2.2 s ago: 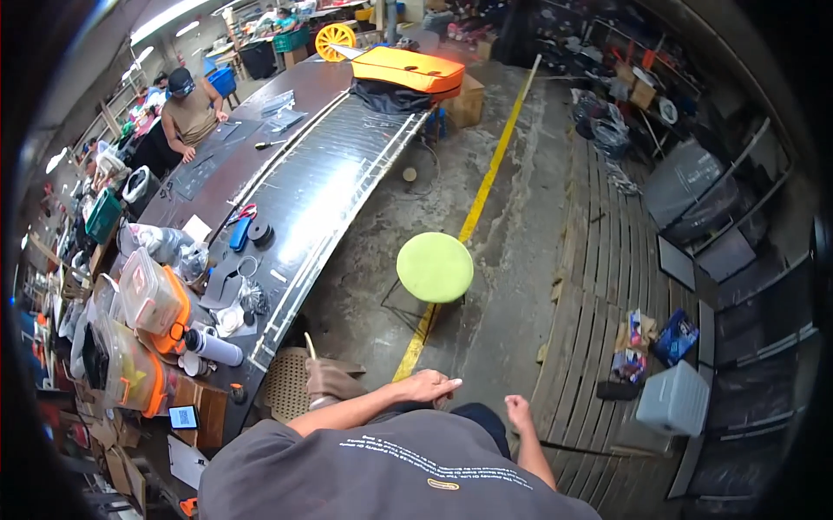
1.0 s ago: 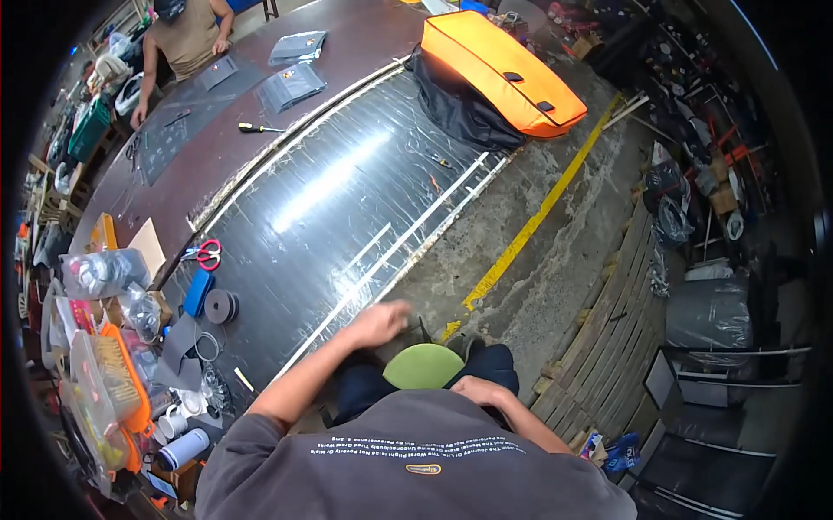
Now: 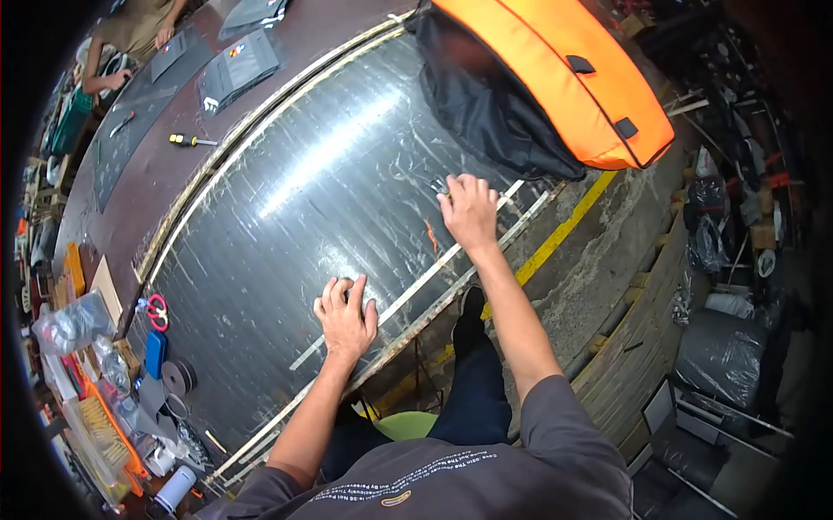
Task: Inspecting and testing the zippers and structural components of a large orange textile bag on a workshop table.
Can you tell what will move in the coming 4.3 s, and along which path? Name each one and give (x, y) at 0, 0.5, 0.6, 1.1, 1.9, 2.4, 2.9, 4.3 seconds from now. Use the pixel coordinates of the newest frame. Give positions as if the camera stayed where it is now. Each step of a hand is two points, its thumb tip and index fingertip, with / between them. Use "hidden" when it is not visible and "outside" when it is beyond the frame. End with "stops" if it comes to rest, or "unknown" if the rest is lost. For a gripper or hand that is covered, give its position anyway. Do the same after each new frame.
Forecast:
large orange bag with black trim and straps: (547, 81) (544, 62) (546, 65) (534, 61) (456, 246) (316, 457) (254, 385) (276, 390)
small thread snips: (440, 188) (606, 119) (590, 100) (585, 85) (598, 263) (432, 509) (394, 385) (371, 395)
left hand: (370, 303)/(360, 278) (367, 305)/(357, 279) (369, 304)/(359, 278) (367, 302)/(357, 278) (352, 306)/(316, 287) (303, 435)/(238, 424) (288, 399)/(248, 388) (318, 373)/(317, 366)
right hand: (443, 193)/(451, 179) (575, 124)/(606, 117) (574, 103)/(601, 100) (584, 87)/(592, 92) (582, 216)/(604, 238) (400, 445)/(467, 449) (374, 337)/(392, 330) (335, 367)/(380, 341)

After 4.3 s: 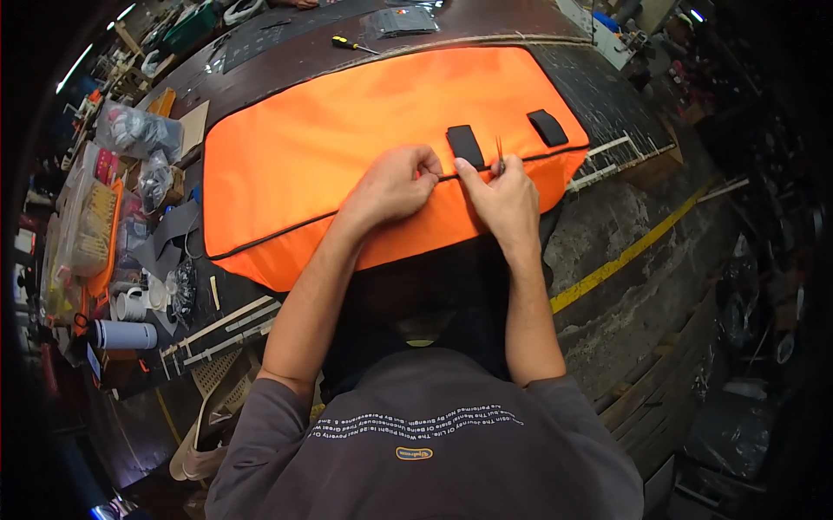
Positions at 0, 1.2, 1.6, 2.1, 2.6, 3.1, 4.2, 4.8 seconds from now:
large orange bag with black trim and straps: (391, 156) (378, 144) (376, 139) (362, 143) (359, 147) (363, 147) (353, 137) (354, 141)
small thread snips: (500, 159) (460, 211) (497, 183) (482, 160) (465, 157) (453, 162) (451, 177) (409, 175)
left hand: (430, 173)/(428, 174) (419, 157)/(418, 156) (424, 147)/(421, 146) (428, 152)/(430, 132) (429, 150)/(428, 118) (421, 142)/(409, 109) (328, 138)/(335, 128) (366, 171)/(368, 170)
right hand: (457, 160)/(494, 171) (439, 213)/(443, 201) (485, 189)/(499, 178) (463, 162)/(481, 155) (451, 154)/(469, 156) (438, 159)/(455, 160) (433, 177)/(447, 168) (391, 176)/(409, 173)

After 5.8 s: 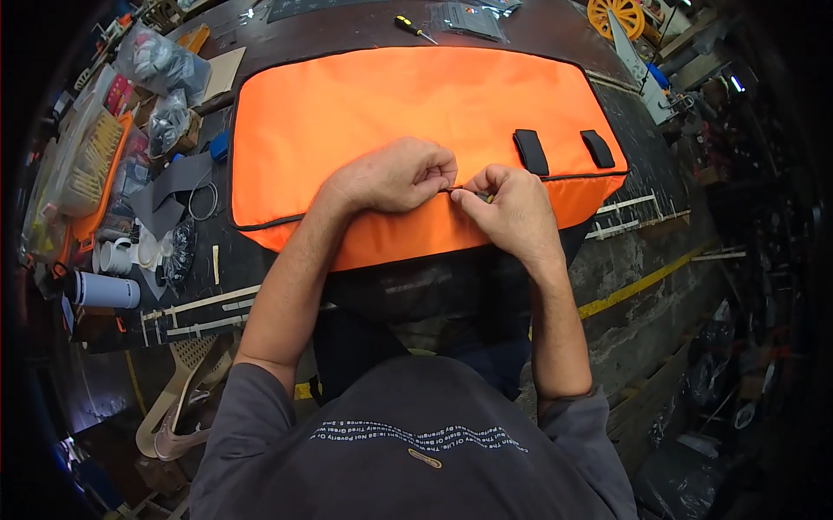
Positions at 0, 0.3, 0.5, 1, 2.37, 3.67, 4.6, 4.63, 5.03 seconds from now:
large orange bag with black trim and straps: (422, 146) (422, 145) (422, 145) (432, 146) (451, 145) (425, 144) (454, 159) (453, 163) (443, 189)
small thread snips: (471, 194) (508, 181) (504, 176) (475, 171) (454, 164) (605, 218) (574, 291) (570, 298) (523, 326)
left hand: (439, 183)/(443, 181) (430, 183)/(444, 152) (428, 181)/(437, 151) (422, 170)/(427, 153) (419, 161)/(412, 172) (536, 340)/(543, 354) (277, 111)/(272, 110) (275, 110)/(259, 109) (483, 265)/(492, 248)
right hand: (459, 195)/(474, 196) (484, 188)/(500, 171) (484, 186)/(501, 167) (483, 175)/(481, 169) (455, 176)/(449, 163) (612, 202)/(594, 196) (558, 269)/(563, 282) (548, 279)/(553, 293) (498, 316)/(509, 334)

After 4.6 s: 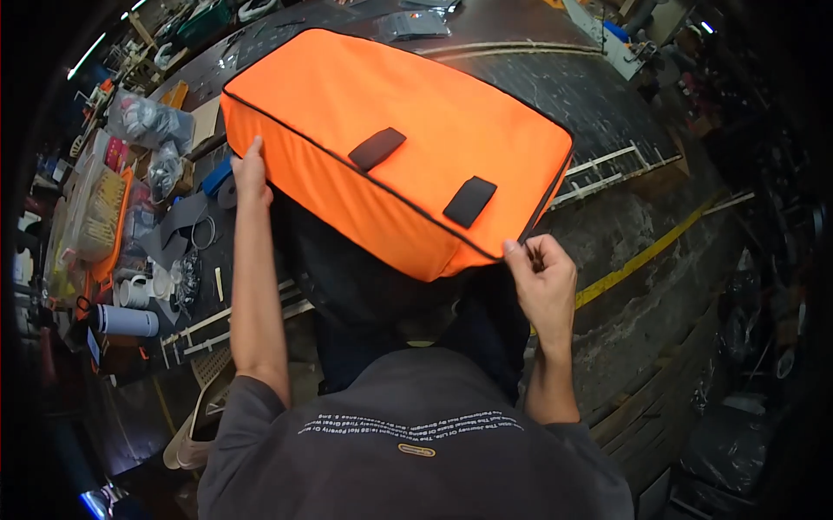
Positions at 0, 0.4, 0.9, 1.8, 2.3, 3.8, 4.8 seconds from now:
large orange bag with black trim and straps: (394, 153) (378, 175) (373, 174) (356, 189) (363, 192) (364, 182) (365, 181)
small thread snips: (534, 255) (489, 292) (541, 150) (444, 256) (437, 282) (461, 217) (463, 223)
left hand: (249, 145)/(237, 147) (432, 236)/(438, 219) (438, 239)/(438, 234) (384, 302)/(370, 298) (394, 290)/(381, 290) (355, 291)/(357, 287) (396, 205)/(391, 173)
right hand: (503, 239)/(516, 253) (459, 285)/(479, 303) (528, 141)/(537, 145) (411, 272)/(406, 262) (409, 277)/(412, 266) (444, 222)/(452, 214) (427, 214)/(429, 209)

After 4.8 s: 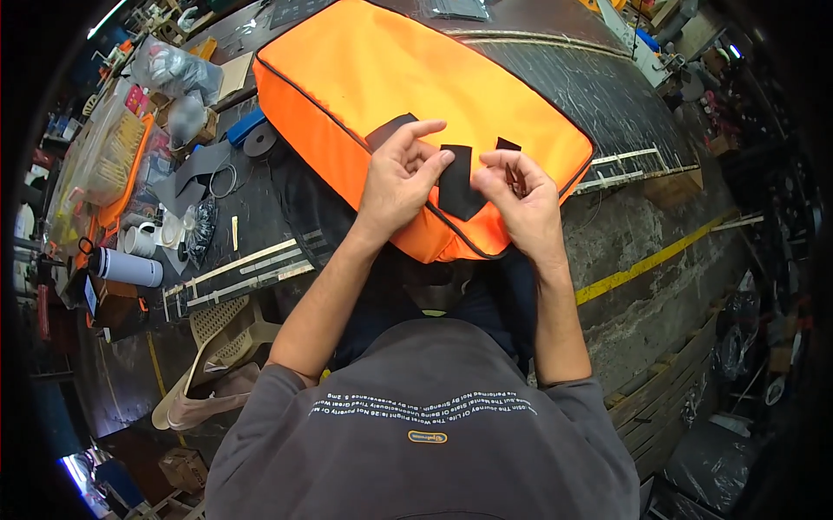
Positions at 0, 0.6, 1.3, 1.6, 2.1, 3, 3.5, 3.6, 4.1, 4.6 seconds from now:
small thread snips: (514, 179) (534, 158) (499, 206) (544, 206) (508, 152) (419, 98) (420, 104) (423, 107) (410, 112) (408, 112)
left hand: (448, 155)/(443, 126) (458, 169)/(469, 140) (459, 172)/(470, 145) (422, 147)/(432, 124) (409, 120)/(405, 103) (382, 108)/(378, 108) (376, 120)/(357, 100) (375, 125)/(354, 103) (385, 135)/(354, 105) (332, 201)/(301, 178)
right hand: (481, 166)/(480, 163) (500, 158)/(499, 161) (483, 203)/(493, 200) (517, 193)/(525, 183) (480, 150)/(485, 143) (391, 127)/(401, 114) (389, 133)/(395, 122) (391, 134)/(396, 125) (400, 128)/(407, 125) (407, 127)/(419, 131)

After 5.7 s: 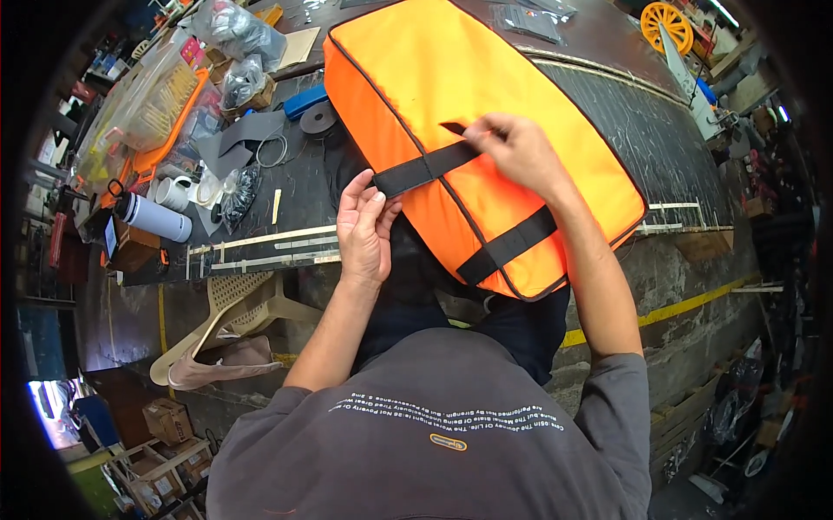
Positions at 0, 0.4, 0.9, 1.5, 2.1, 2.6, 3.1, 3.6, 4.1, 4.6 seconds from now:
large orange bag with black trim and straps: (478, 149) (481, 148) (488, 151) (480, 148) (498, 146) (494, 156) (500, 157) stops
small thread snips: (495, 131) (533, 107) (666, 179) (664, 263) (581, 204) (627, 204) (651, 229) (606, 306) (567, 313) (565, 311)
left hand: (380, 192)/(372, 172) (381, 196)/(372, 172) (493, 222)/(503, 205) (564, 211)/(570, 199) (540, 178)/(547, 179) (476, 177)/(479, 171) (499, 280)/(499, 276) (527, 282)/(526, 276) (537, 281)/(540, 273) (540, 281)/(543, 274)
right hand: (480, 134)/(478, 123) (514, 111)/(520, 129) (653, 173)/(636, 164) (669, 256)/(669, 236) (570, 205)/(581, 192) (618, 204)/(619, 193) (653, 230)/(647, 216) (593, 303)/(602, 286) (559, 308)/(571, 303) (557, 305)/(569, 301)

